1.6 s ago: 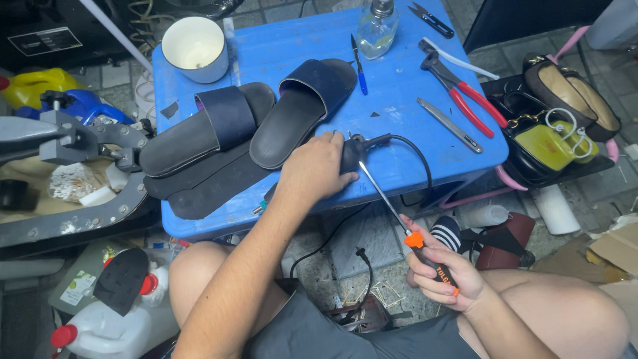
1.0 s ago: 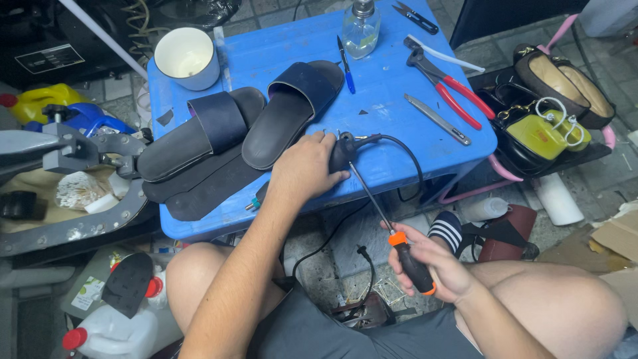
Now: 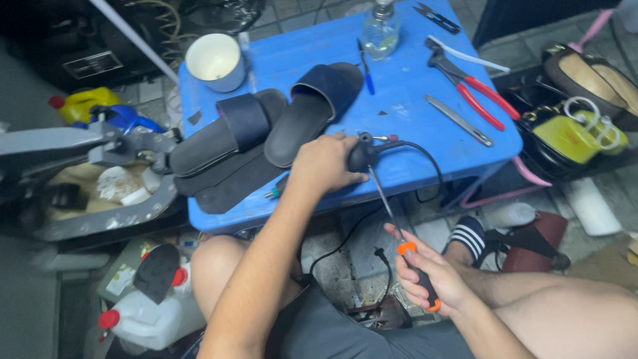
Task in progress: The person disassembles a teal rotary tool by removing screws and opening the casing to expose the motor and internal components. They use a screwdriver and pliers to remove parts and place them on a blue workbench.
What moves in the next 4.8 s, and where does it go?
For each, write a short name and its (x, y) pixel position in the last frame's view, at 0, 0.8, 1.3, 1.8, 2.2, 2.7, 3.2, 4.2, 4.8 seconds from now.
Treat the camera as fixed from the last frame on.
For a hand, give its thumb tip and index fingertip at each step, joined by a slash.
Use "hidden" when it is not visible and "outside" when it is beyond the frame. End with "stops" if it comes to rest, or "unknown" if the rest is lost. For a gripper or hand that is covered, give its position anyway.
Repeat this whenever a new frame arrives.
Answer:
teal and black rotary tool: (357, 157) (344, 160) (349, 161) (350, 152) (342, 152) (340, 130) (337, 129) (345, 139) (343, 143)
orange and black screwdriver: (407, 248) (395, 246) (398, 250) (444, 263) (452, 119) (427, 95) stops
silver utility knife: (459, 121) (459, 121) (459, 121) (459, 121) (459, 121) (459, 121) (459, 121) (459, 121) (455, 106)
left hand: (364, 182)/(354, 145) (343, 189)/(341, 144) (350, 191)/(347, 148) (355, 178)/(340, 144) (350, 167)/(340, 134) (349, 132)/(341, 108) (345, 130)/(336, 106) (352, 144)/(348, 114) (347, 148)/(347, 116)
right hand: (405, 255)/(388, 229) (360, 259)/(358, 221) (370, 262)/(372, 228) (437, 286)/(435, 241) (446, 129)/(446, 96) (420, 83)/(420, 61) (450, 92)/(449, 84) (531, 182)/(530, 178) (466, 99)/(464, 85)

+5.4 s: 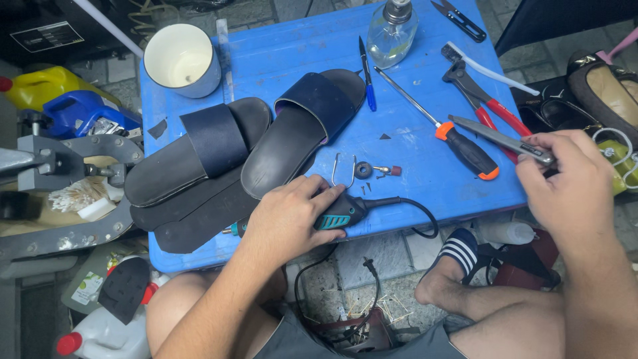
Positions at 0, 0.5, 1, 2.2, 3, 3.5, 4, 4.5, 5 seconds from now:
teal and black rotary tool: (336, 214) (332, 217) (333, 209) (337, 167) stops
silver utility knife: (501, 140) (520, 122) (504, 117) (478, 153) stops
left hand: (341, 239)/(343, 186) (340, 240)/(340, 188) (338, 229)/(336, 179) (246, 333)/(233, 338) (353, 196)/(342, 179) (407, 127)/(396, 161) unknown
right hand: (524, 155)/(530, 141) (555, 143)/(553, 133) (526, 146)/(533, 135) (614, 340)/(612, 324) outside/(409, 336) (522, 319)/(468, 291) unknown

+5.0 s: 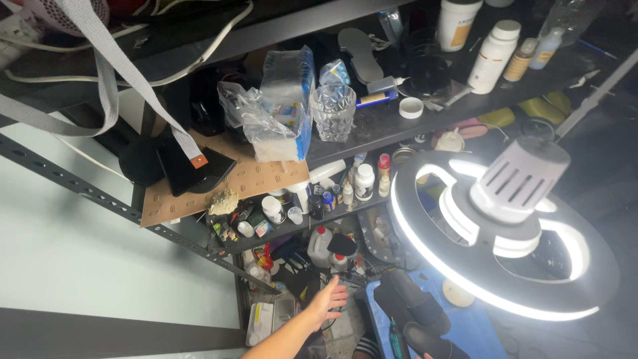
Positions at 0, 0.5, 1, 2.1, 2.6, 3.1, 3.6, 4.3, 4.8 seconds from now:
teal and black rotary tool: (398, 342) (398, 342) (398, 342) (398, 342) (398, 342) (398, 342) outside stops
green-handled screwdriver: hidden hidden hidden hidden (212, 303) outside outside outside outside
left hand: (345, 265)/(357, 281) (290, 288)/(310, 294) (253, 346)/(281, 345) (189, 196)/(190, 200) (202, 322)/(207, 321) outside outside outside outside
right hand: (396, 330)/(391, 315) (383, 348)/(377, 329) outside outside/(339, 351) outside/(338, 355) outside outside outside outside

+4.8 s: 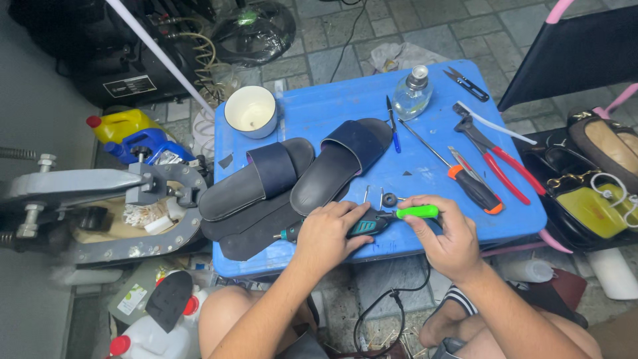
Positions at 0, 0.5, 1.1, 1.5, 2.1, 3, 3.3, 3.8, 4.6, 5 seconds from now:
teal and black rotary tool: (355, 225) (356, 224) (358, 225) (360, 222) (360, 222) (360, 223) (362, 222) (364, 222) (315, 226) (315, 227)
green-handled screwdriver: (414, 211) (394, 220) (393, 222) (398, 216) (398, 212) (402, 217) (398, 212) (395, 211) (408, 206) (393, 197)
left hand: (370, 244)/(368, 205) (372, 242)/(368, 203) (376, 242)/(372, 204) (375, 240)/(371, 203) (377, 240)/(372, 203) (376, 241)/(373, 203) (376, 241)/(373, 203) (378, 240)/(371, 203) (388, 219)/(389, 210) (390, 213)/(385, 206)
right hand: (408, 217)/(418, 201) (390, 231)/(389, 210) (393, 229)/(390, 213) (399, 226)/(397, 214) (394, 219)/(390, 223) (399, 222)/(397, 220) (407, 217)/(400, 209) (411, 210)/(403, 201) (417, 197)/(398, 207) (400, 200)/(403, 187)

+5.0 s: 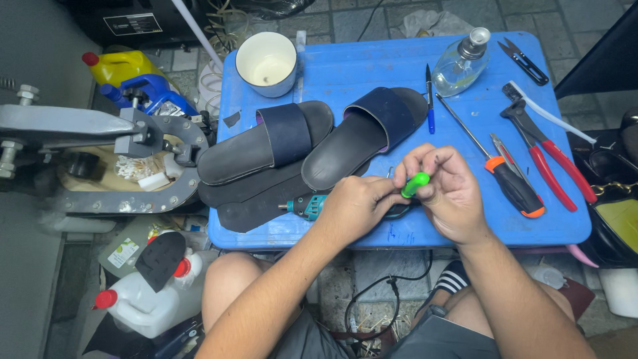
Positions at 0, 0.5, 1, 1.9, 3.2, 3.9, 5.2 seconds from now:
green-handled screwdriver: (415, 184) (426, 202) (417, 186) (417, 196) (423, 195) (426, 191) (411, 192)
right hand: (422, 189)/(427, 174) (436, 180)/(419, 179) (427, 195)/(410, 186) (432, 182)/(408, 193) (425, 199)/(417, 190) (440, 182)/(420, 180) (401, 205)/(412, 182)

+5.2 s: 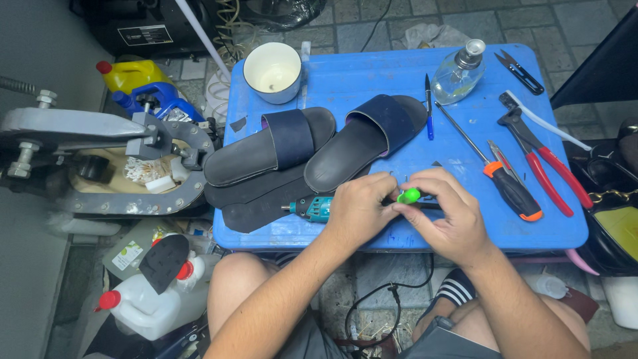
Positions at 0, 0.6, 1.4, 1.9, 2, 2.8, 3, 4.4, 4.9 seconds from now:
teal and black rotary tool: (322, 208) (327, 209) (377, 210) (372, 202) (371, 202) (418, 159) (404, 168) (446, 164) (446, 166)
green-handled screwdriver: (409, 195) (425, 203) (433, 192) (469, 186) (456, 199) (456, 192) (445, 199) (476, 142) (472, 150)
left hand: (408, 206)/(393, 195) (413, 209)/(401, 194) (395, 230)/(393, 186) (404, 209)/(407, 201) (410, 213)/(414, 211) (393, 142)/(384, 122) (389, 135)/(381, 124) (408, 129)/(413, 126) (388, 117)/(398, 125)
right hand: (400, 208)/(410, 185) (403, 209)/(405, 178) (425, 205)/(438, 167) (452, 188)/(454, 172) (435, 204)/(437, 192) (432, 191)/(430, 188) (423, 203)/(422, 197) (453, 122)/(439, 136) (466, 118)/(439, 130)

